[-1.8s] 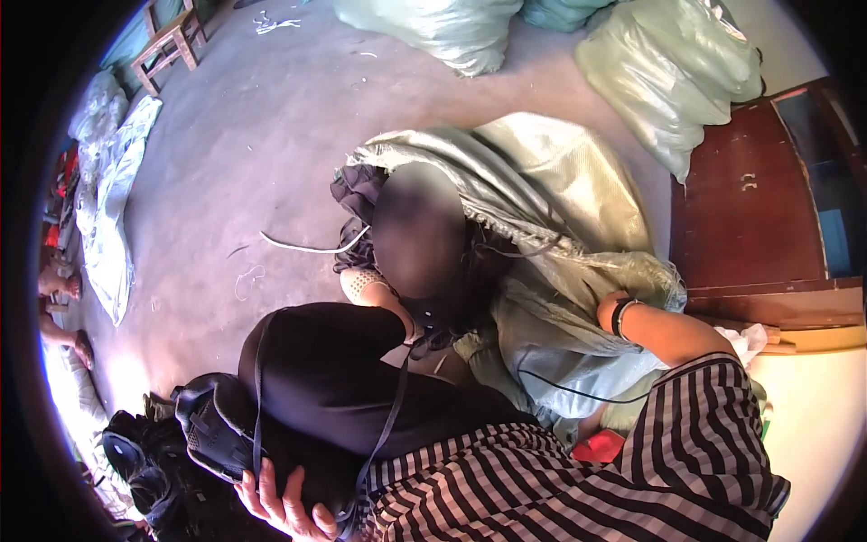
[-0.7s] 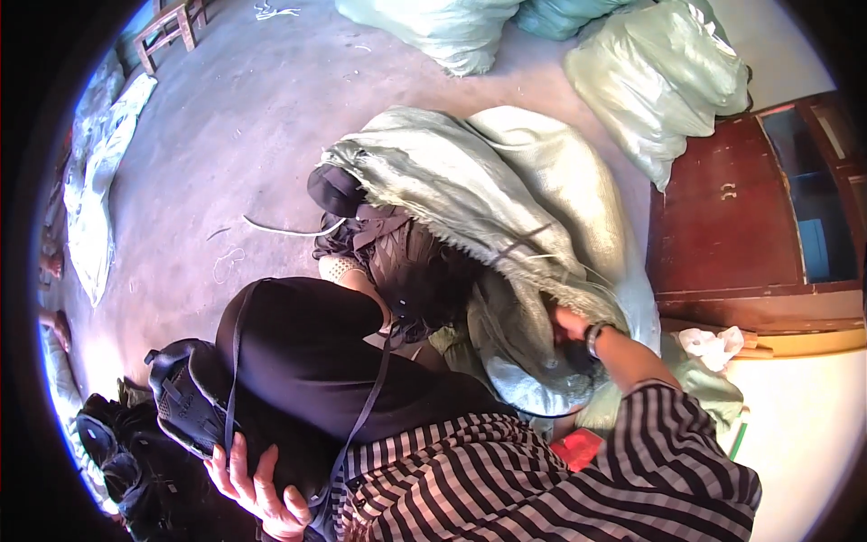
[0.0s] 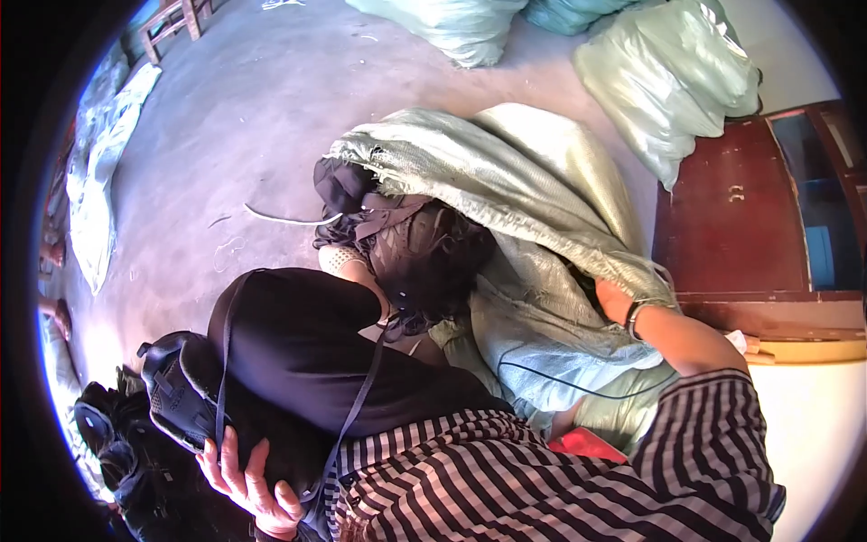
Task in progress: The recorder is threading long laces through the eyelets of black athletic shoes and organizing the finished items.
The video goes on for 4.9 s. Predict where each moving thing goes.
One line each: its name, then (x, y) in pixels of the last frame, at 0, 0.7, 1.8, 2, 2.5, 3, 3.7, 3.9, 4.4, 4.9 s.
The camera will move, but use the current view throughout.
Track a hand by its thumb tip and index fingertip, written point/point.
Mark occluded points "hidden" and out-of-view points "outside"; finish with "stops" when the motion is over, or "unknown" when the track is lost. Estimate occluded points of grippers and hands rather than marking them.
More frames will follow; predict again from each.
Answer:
pale green woven sack: (522, 224) (512, 218) (516, 208) (526, 206) (467, 209) (518, 210) (520, 220) (525, 221) (512, 215) (515, 205)
right hand: (595, 297)/(595, 285) (542, 329)/(537, 322) (587, 284)/(597, 280) (635, 246)/(624, 236) (528, 283)/(511, 273) (604, 258)/(599, 248) (583, 286)/(595, 272) (571, 287)/(582, 272) (561, 300)/(565, 283) (581, 279)/(580, 262)

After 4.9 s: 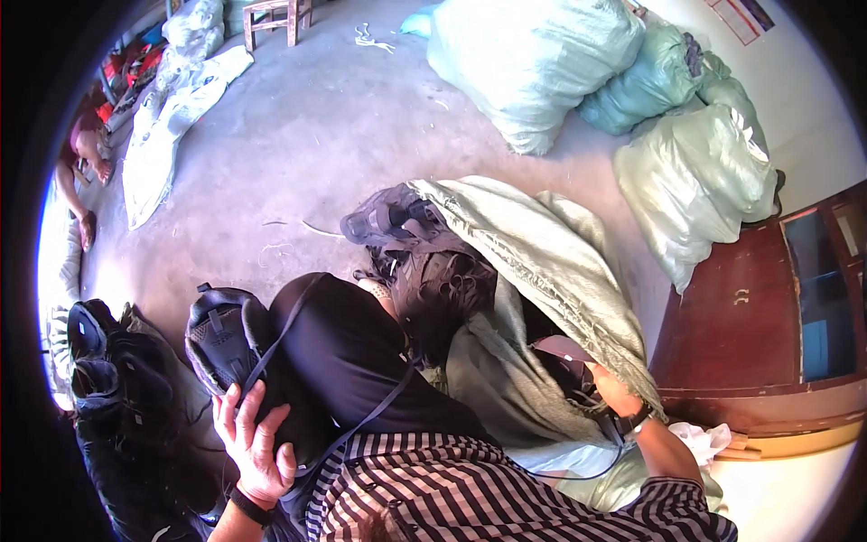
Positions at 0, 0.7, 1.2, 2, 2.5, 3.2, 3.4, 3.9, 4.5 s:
pale green woven sack: (545, 285) (513, 252) (539, 298) (515, 286) (522, 301) (551, 309) (536, 308) (527, 312) (526, 302)
bundle of shoe uppers tied with white cord: (562, 359) (496, 282) hidden hidden hidden hidden hidden hidden hidden
left hand: (292, 444)/(277, 414) (306, 438)/(302, 394) (432, 419)/(458, 378) (450, 447)/(476, 439) (456, 445)/(481, 433) (443, 446)/(472, 433) (450, 441)/(485, 420) (472, 432)/(517, 391) (469, 444)/(498, 419)
right hand: (587, 358)/(589, 344) (512, 279)/(523, 277) (545, 425)/(537, 405) (533, 432)/(538, 431) (557, 449)/(559, 447) (565, 387)/(561, 386) (526, 409)/(521, 408) (492, 432)/(481, 430) (505, 420)/(482, 407)

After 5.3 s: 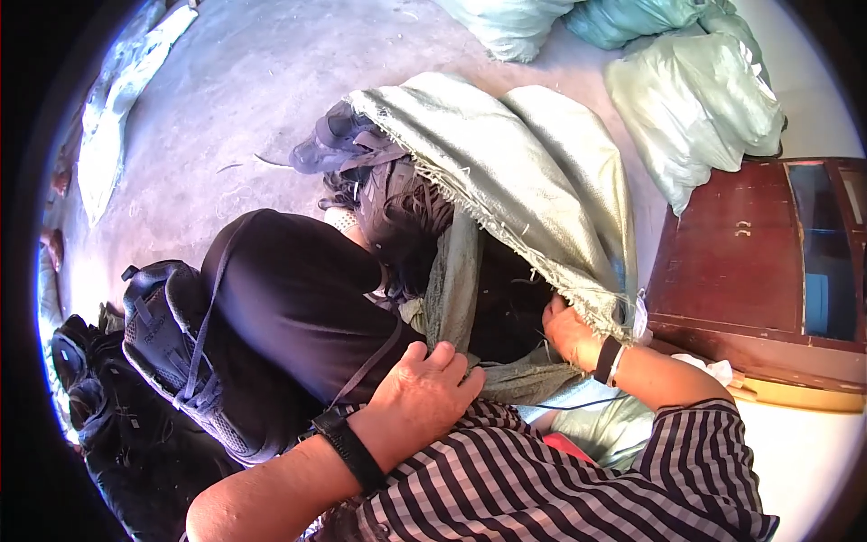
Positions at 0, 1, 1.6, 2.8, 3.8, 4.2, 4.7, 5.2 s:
pale green woven sack: (522, 203) (515, 205) (530, 219) (527, 212) (515, 213) (523, 210) (535, 205) (539, 317)
bundle of shoe uppers tied with white cord: hidden hidden hidden hidden hidden hidden (507, 312) (544, 143)
left hand: (455, 395)/(479, 370) (459, 390)/(486, 357) (461, 402)/(496, 377) (468, 395)/(495, 374) (460, 394)/(488, 368) (461, 378)/(482, 345) (437, 379)/(450, 356) (446, 401)/(448, 382)
right hand: (559, 325)/(555, 301) (554, 303)/(555, 296) (560, 377)/(559, 370) (483, 309)/(480, 300) (480, 285)/(485, 281) (533, 296)/(526, 302) (509, 282)/(512, 290) (613, 98)/(605, 119)

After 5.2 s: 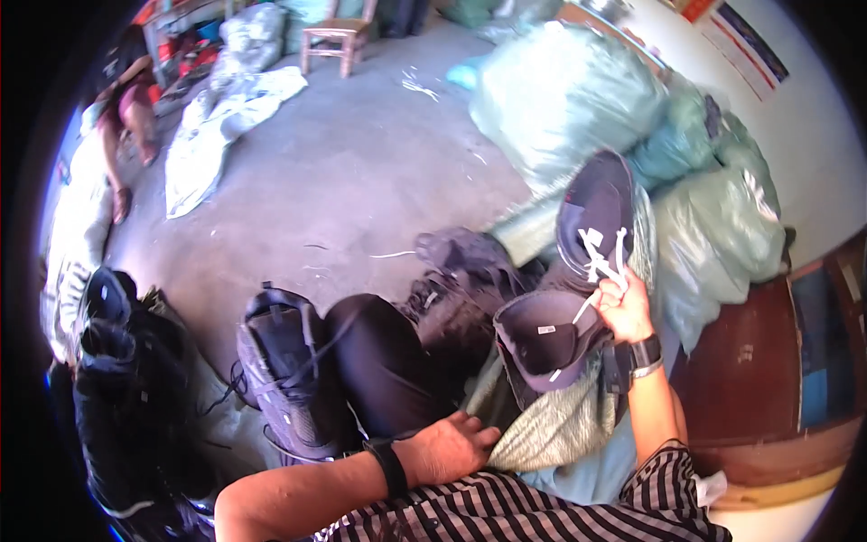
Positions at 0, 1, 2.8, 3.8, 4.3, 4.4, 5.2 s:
pale green woven sack: (549, 413) hidden hidden hidden hidden hidden (435, 345)
bundle of shoe uppers tied with white cord: (569, 298) (235, 289) (317, 328) (316, 302) hidden outside hidden
left hand: (471, 463)/(475, 451) (308, 498)/(271, 474) (278, 524)/(255, 530) (301, 535)/(283, 531) outside outside (263, 498)/(243, 482)
right hand: (619, 264)/(612, 281) (434, 62)/(357, 53) (490, 214)/(451, 214) (510, 100)/(484, 102) (163, 484)/(141, 446) (178, 413)/(167, 389) (415, 275)/(405, 278)

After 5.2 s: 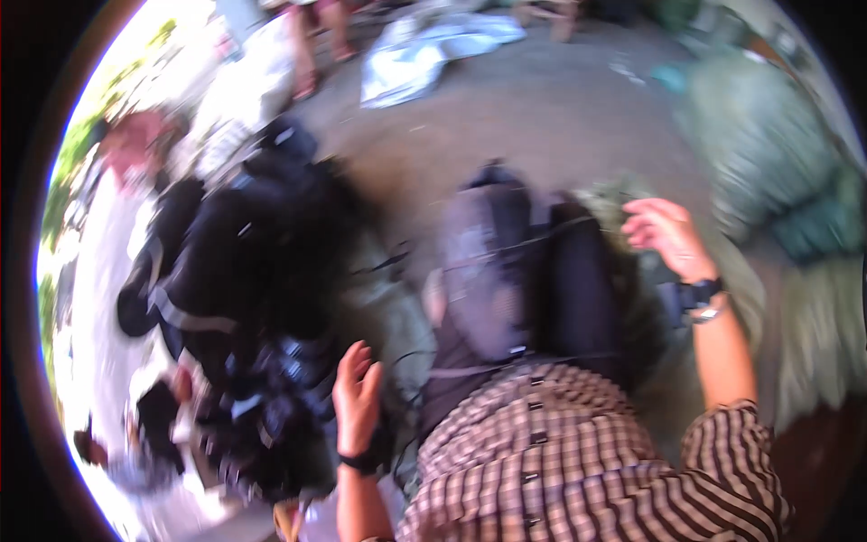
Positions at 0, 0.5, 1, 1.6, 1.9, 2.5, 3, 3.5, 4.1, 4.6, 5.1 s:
pale green woven sack: (637, 278) (680, 290) (696, 318) (718, 300) stops
black athletic shoe: (488, 264) (493, 249) (492, 246) (500, 247) (498, 244) (497, 247) (500, 245) (503, 242) (519, 245) (521, 240) (536, 225)
stack of dark shoe uppers: hidden hidden (635, 286) (635, 286) (635, 279) (661, 223) (644, 207) stops
bunch of long dark laces: hidden hidden hidden hidden (667, 280) (667, 280) (667, 280) (648, 271) (758, 260) (756, 247) (737, 227)
left hand: (377, 368)/(363, 345) (508, 337)/(497, 279) (506, 345)/(483, 284) (508, 349)/(478, 289) (503, 350)/(469, 291) (496, 358)/(459, 301) unknown
right hand: (644, 207)/(631, 209) (608, 326)/(601, 322) (753, 345)/(733, 342) (590, 340)/(596, 337) (622, 319)/(601, 336) (625, 221)/(605, 225) (602, 358)/(606, 346) (600, 329)/(612, 312) (794, 308)/(776, 273) (748, 249)/(751, 244) (736, 238)/(735, 230)

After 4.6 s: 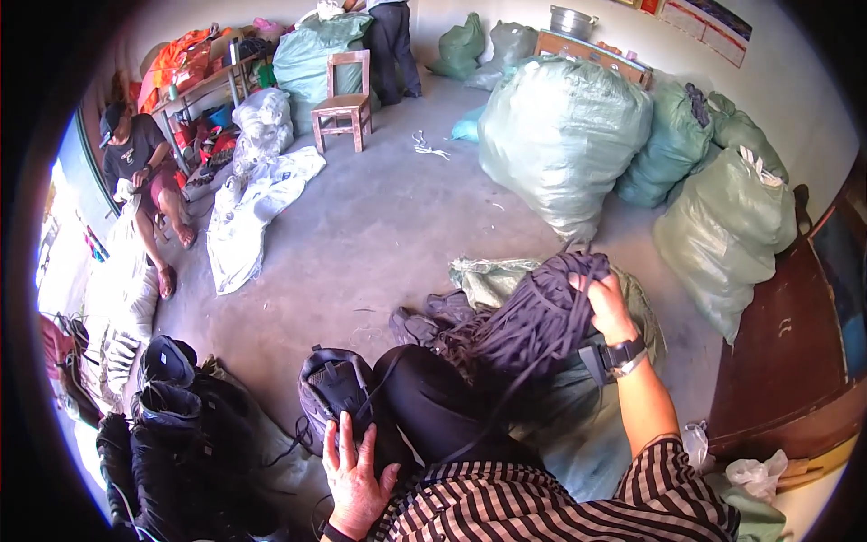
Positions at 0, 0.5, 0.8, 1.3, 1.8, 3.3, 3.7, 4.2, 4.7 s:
bunch of long dark laces: (535, 318) (511, 309) (513, 307) (557, 308) (539, 332) (559, 297) (590, 254) (580, 239) (550, 266)
left hand: (395, 472)/(373, 432) (389, 480)/(373, 434) (381, 489)/(371, 445) (429, 472)/(437, 423) (436, 455)/(446, 445) (386, 469)/(401, 452) (380, 462)/(375, 415) (380, 450)/(375, 391) (390, 454)/(347, 348)
right hand: (570, 277)/(572, 268) (556, 272)/(553, 265) (579, 228)/(567, 218) (695, 176)/(644, 142) (703, 188)/(689, 171) (621, 233)/(613, 216) (670, 159)/(665, 137) (657, 127)/(651, 118) (594, 188)/(586, 174)

